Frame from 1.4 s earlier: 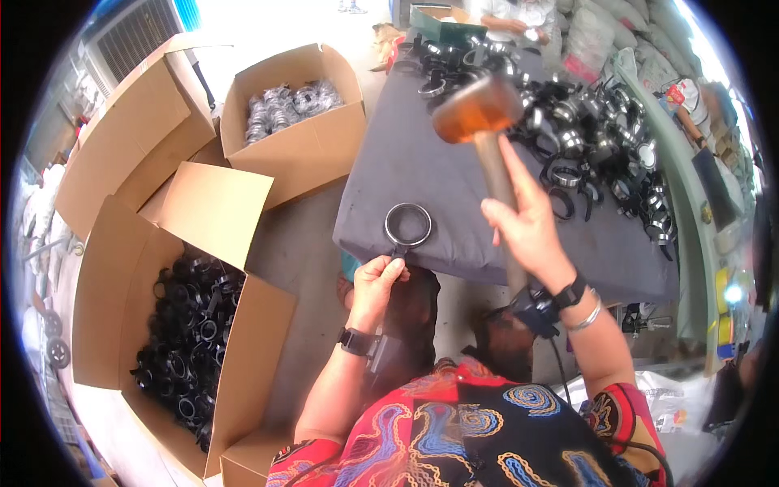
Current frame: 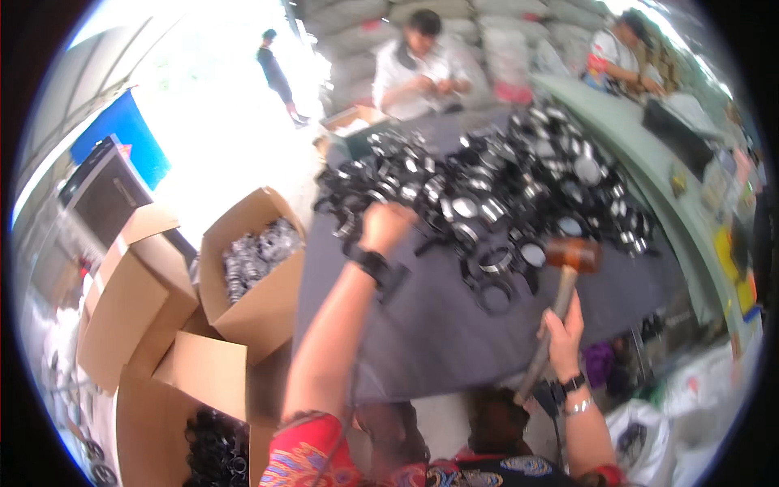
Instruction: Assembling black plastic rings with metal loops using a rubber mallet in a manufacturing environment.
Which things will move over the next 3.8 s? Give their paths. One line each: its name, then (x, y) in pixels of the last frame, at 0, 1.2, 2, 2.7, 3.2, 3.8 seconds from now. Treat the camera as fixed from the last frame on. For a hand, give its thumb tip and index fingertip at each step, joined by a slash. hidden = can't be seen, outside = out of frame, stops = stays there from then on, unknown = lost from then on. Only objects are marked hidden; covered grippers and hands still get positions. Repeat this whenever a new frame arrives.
amber-headed rubber mallet: (564, 296) (564, 297) (551, 297) (412, 362) (386, 354) (422, 354)
black ring with metal band: hidden (396, 292) (361, 375) (378, 363) (366, 367) (355, 369)
left hand: (409, 219)/(404, 215) (366, 300)/(369, 304) (353, 403)/(361, 408) (374, 394)/(381, 400) (368, 400)/(376, 407) (359, 401)/(368, 407)
right hand: (552, 313)/(569, 280) (553, 309)/(570, 276) (539, 316)/(555, 273) (422, 389)/(403, 340) (397, 383)/(389, 340) (427, 407)/(423, 350)

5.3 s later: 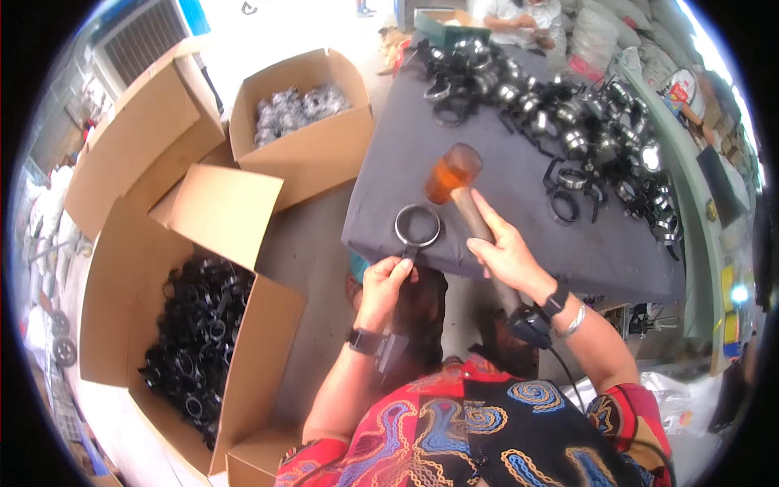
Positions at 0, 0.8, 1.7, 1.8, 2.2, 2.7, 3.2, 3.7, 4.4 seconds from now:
amber-headed rubber mallet: (470, 213) (605, 242) (610, 236) (612, 236) (614, 245) (608, 237) (606, 228) (518, 227) (491, 207)
black ring with metal band: (417, 225) (474, 172) hidden hidden hidden hidden hidden hidden hidden
black ring with metal band: (564, 206) (564, 206) (564, 206) (564, 206) (564, 206) (499, 185) (414, 224) (416, 229) (412, 220)
left hand: (410, 266)/(413, 276) (447, 183)/(446, 200) (526, 159)/(522, 159) (533, 164)/(530, 159) (538, 196)/(538, 189) (486, 237)/(472, 244) (394, 253)/(399, 264) (404, 262)/(409, 273) (396, 255)/(400, 267)
right hand: (471, 246)/(474, 195) (598, 245)/(610, 228) (597, 244)/(612, 228) (598, 242)/(613, 227) (600, 250)/(614, 233) (598, 241)/(611, 225) (593, 231)/(609, 210) (512, 256)/(522, 209) (490, 254)/(499, 193)

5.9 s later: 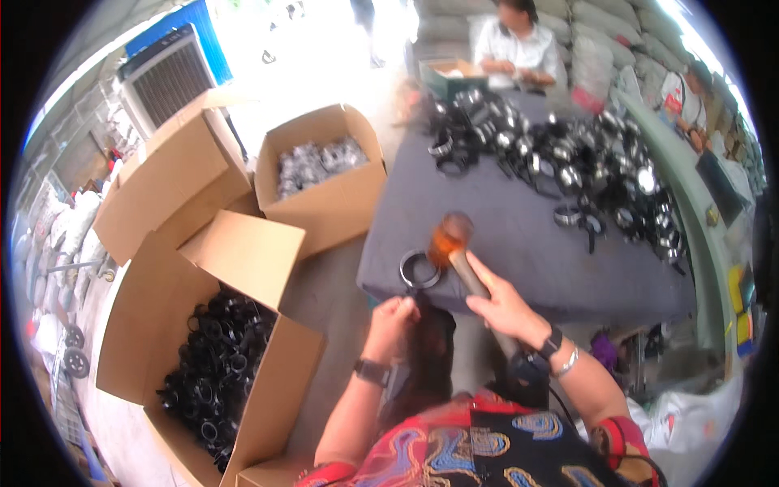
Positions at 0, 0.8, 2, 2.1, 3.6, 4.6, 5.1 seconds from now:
amber-headed rubber mallet: (467, 273) (467, 284) (469, 290) (469, 291) (475, 268) (426, 294) (458, 192)
right hand: (474, 308)/(474, 262) (470, 312)/(473, 263) (469, 317)/(474, 268) (469, 318)/(474, 270) (475, 298)/(481, 255) (449, 317)/(426, 277) (467, 229)/(466, 172)

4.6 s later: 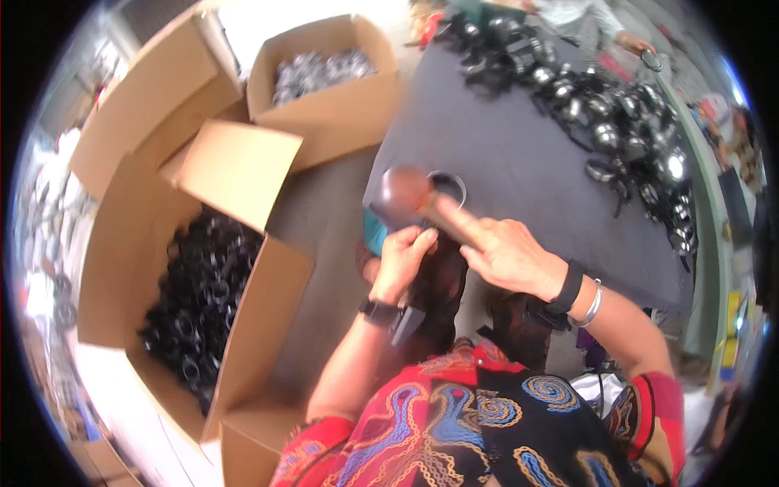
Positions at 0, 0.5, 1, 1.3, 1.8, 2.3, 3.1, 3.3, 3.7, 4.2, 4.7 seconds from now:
amber-headed rubber mallet: (444, 219) (500, 104) (496, 219) (593, 214) (631, 223) stops
black ring with metal band: (446, 191) (432, 198) (426, 195) (431, 189) (513, 33) hidden hidden hidden hidden hidden hidden
black plastic ring with handle: hidden hidden hidden hidden (554, 96) (552, 98) (575, 114) (563, 109) (513, 126) stops
black ring with metal band: (600, 170) (600, 170) (600, 170) (600, 170) (600, 170) (600, 170) (600, 170) (600, 170) (600, 170) (573, 181) (558, 173)
left hand: (432, 238)/(432, 251) (425, 238)/(426, 253) (421, 236)/(423, 249) (416, 219)/(418, 228) (510, 33)/(507, 43) (547, 111)/(539, 109) (569, 134)/(571, 127) (562, 120)/(558, 115) (584, 174)/(584, 162) (541, 180)/(553, 180) (539, 191)/(520, 198)
right hand: (468, 251)/(447, 199) (508, 148)/(512, 84) (500, 258)/(504, 200) (578, 243)/(593, 209) (618, 231)/(622, 220) (616, 230)/(621, 220) (618, 232)/(625, 221) (618, 230)/(624, 221) (619, 231)/(624, 222) (620, 229)/(624, 222) (620, 224)/(624, 215)

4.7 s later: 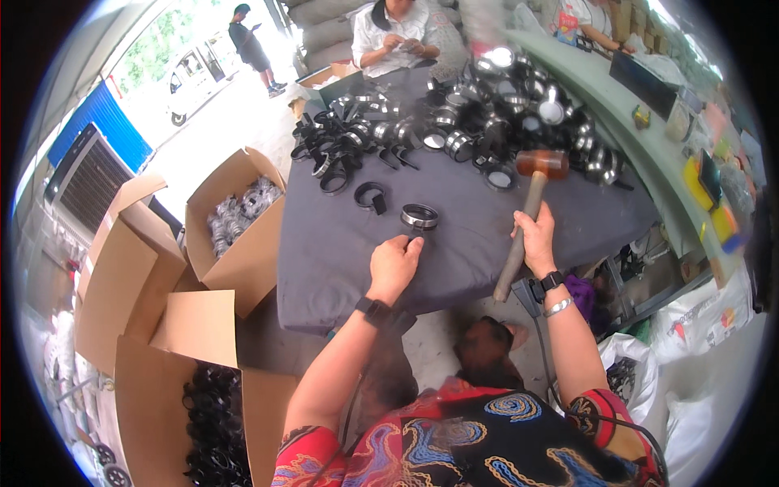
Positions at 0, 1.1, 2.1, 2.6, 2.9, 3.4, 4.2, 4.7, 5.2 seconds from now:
amber-headed rubber mallet: (531, 205) (371, 268) (317, 295) (324, 261) (379, 256) (527, 214) (542, 215) (538, 216) (536, 214)
black ring with metal band: (419, 217) (329, 296) (329, 302) (331, 294) (338, 299) (325, 257) hidden hidden hidden
left hand: (418, 239)/(408, 254) (338, 323)/(349, 334) (342, 328)/(352, 338) (346, 327)/(353, 336) (350, 325)/(357, 335) (322, 287)/(326, 296) (448, 158)/(445, 155) (489, 185)/(485, 187) (470, 168)/(474, 175)
right hand: (518, 212)/(523, 198) (383, 295)/(370, 247) (356, 315)/(319, 283) (350, 278)/(318, 237) (396, 289)/(379, 238) (518, 237)/(526, 205) (526, 234)/(541, 208) (520, 235)/(539, 210) (519, 232)/(540, 203)

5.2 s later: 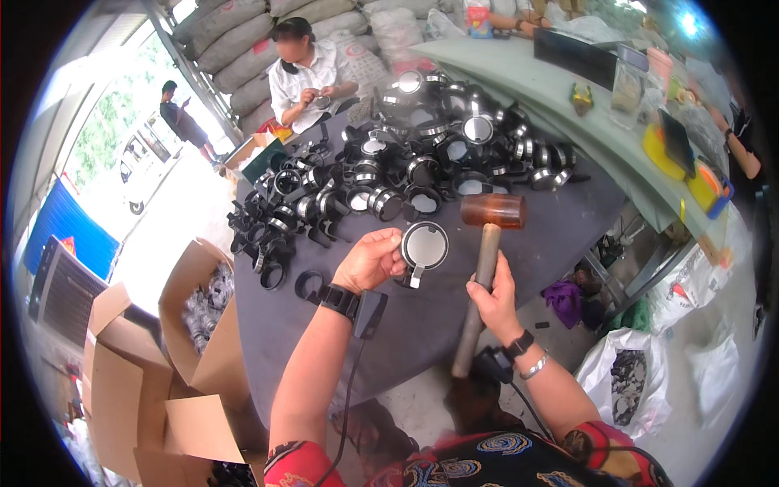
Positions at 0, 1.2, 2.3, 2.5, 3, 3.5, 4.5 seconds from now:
amber-headed rubber mallet: (487, 257) (493, 256) (522, 249) (501, 249) (496, 245) (508, 245) (517, 251)
left hand: (398, 234)/(405, 240) (336, 284)/(325, 269) (258, 259)/(251, 259) (264, 284)/(249, 276) (284, 313)/(269, 294) (282, 313)/(269, 298) (241, 240)/(234, 225)
right hand: (472, 283)/(490, 243) (479, 282)/(491, 244) (507, 280)/(519, 249) (484, 278)/(495, 245) (482, 276)/(493, 245) (497, 273)/(507, 241) (501, 288)/(514, 253)

